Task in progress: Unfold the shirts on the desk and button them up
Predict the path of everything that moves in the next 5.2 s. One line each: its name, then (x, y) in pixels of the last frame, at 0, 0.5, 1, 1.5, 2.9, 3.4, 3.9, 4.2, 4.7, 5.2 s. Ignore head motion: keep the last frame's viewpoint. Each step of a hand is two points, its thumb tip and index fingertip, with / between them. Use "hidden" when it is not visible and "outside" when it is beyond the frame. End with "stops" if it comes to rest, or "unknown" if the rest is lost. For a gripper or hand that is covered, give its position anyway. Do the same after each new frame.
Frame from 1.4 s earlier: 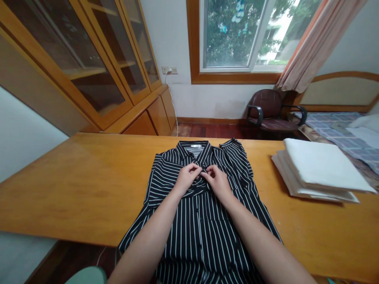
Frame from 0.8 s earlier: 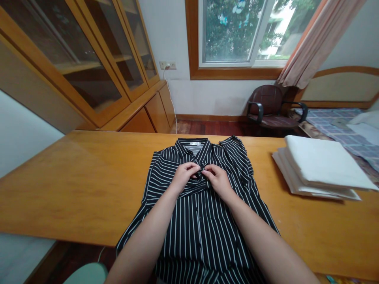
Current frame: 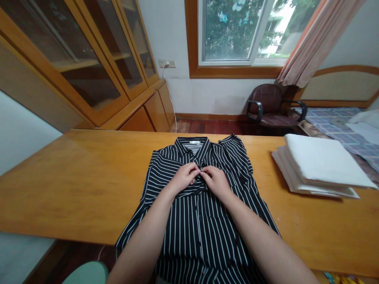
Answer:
black and white striped shirt: (198, 208) (198, 209) (198, 208) (199, 211) (191, 222) (168, 184) (162, 174) (163, 173) (168, 162) (167, 171)
left hand: (200, 171)/(198, 175) (199, 168)/(197, 173) (193, 161)/(192, 166) (205, 184)/(205, 163) unknown
right hand: (201, 172)/(200, 174) (200, 172)/(198, 174) (211, 164)/(210, 165) (214, 164)/(214, 164) (176, 176)/(176, 178) (217, 156)/(216, 154) (224, 173)/(222, 172) (223, 174)/(221, 174) (221, 177)/(218, 177) (221, 176)/(218, 177)

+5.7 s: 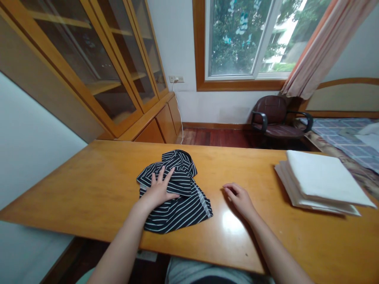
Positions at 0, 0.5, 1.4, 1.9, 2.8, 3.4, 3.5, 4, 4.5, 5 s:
black and white striped shirt: (178, 191) (161, 178) (179, 186) (155, 181) (110, 176) stops
white collared shirt: (326, 176) (326, 176) (326, 176) (326, 176) (326, 176) (326, 176) (327, 174) (312, 169) (220, 187) (214, 187)
left hand: (175, 193)/(172, 169) (147, 175)/(154, 160) (168, 188)/(187, 172) (176, 182)/(179, 172) unknown
right hand: (226, 188)/(223, 189) (225, 190)/(221, 191) (223, 191)/(220, 192) (223, 191)/(220, 193) (238, 186)/(235, 184) (300, 188)/(306, 177) (305, 187)/(306, 177) (342, 160)/(339, 156) (245, 177)/(244, 170) (223, 204)/(214, 194)

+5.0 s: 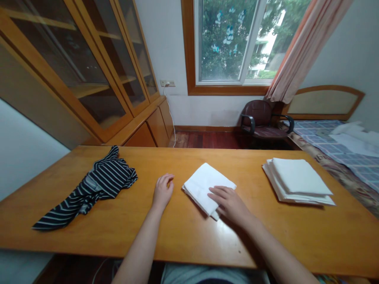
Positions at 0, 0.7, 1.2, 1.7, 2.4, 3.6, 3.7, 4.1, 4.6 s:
white collared shirt: (207, 189) (216, 188) (217, 184) (209, 185) (215, 189) (184, 212) (182, 212) (173, 208) (212, 209)
left hand: (171, 181)/(174, 177) (173, 181)/(176, 177) (199, 203)/(203, 189) (163, 185)/(164, 176) (189, 183)/(194, 179) (191, 189)/(185, 194) (184, 185)/(177, 191) (142, 189)/(137, 196) (189, 201)/(193, 195)
right hand: (217, 204)/(208, 195) (257, 185)/(263, 179) (222, 193)/(217, 187) (231, 188)/(230, 181) (239, 192)/(244, 193) (197, 212)/(192, 208) (198, 213)/(194, 202) (212, 201)/(206, 197) (242, 192)/(237, 189)

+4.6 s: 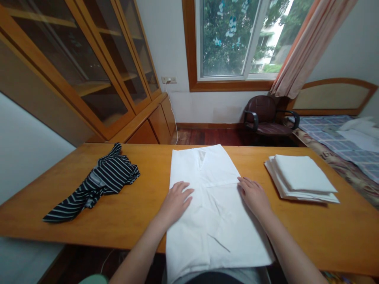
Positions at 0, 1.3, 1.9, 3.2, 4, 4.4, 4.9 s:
white collared shirt: (212, 205) (208, 201) (205, 199) (188, 209) (195, 220) (196, 222) (199, 228)
left hand: (189, 197)/(193, 191) (169, 193)/(171, 190) (160, 216)/(156, 223) (194, 196)/(195, 185) (202, 225)/(209, 209) (199, 217)/(204, 207) (184, 223)/(188, 208)
right hand: (243, 189)/(237, 186) (236, 185)/(235, 177) (240, 180)/(240, 172) (212, 202)/(208, 199) (234, 221)/(237, 229) (232, 215)/(237, 225) (238, 246)/(250, 261)

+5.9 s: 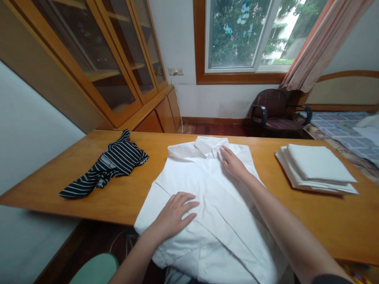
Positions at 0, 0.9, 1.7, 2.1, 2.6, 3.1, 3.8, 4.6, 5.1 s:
white collared shirt: (207, 204) (206, 209) (209, 220) (209, 217) (208, 215) (208, 211) (208, 206) stops
left hand: (194, 214)/(200, 205) (199, 164)/(200, 157) (197, 174)/(199, 174) (206, 169)/(208, 167) (202, 165)/(204, 166) (205, 159)/(204, 158) (210, 163)/(210, 164) stops
right hand: (224, 160)/(219, 150) (221, 164)/(218, 159) (218, 173)/(220, 170) (213, 170)/(214, 165) (213, 167)/(213, 161) (215, 164)/(215, 164) (215, 163)/(214, 163) (211, 165)/(210, 163) (212, 165)/(211, 166)

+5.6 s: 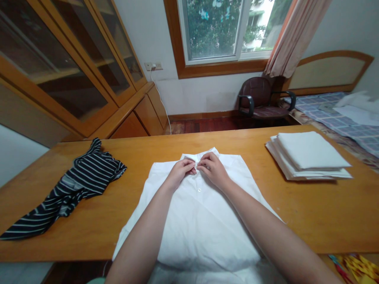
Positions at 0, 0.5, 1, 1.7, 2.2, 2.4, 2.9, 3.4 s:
right hand: (198, 167)/(198, 167) (198, 167)/(197, 166) (198, 167)/(199, 168) (199, 172)/(203, 175) (210, 173)/(213, 179) (209, 170)/(204, 167) (203, 169)/(202, 169) (199, 170)/(197, 169)

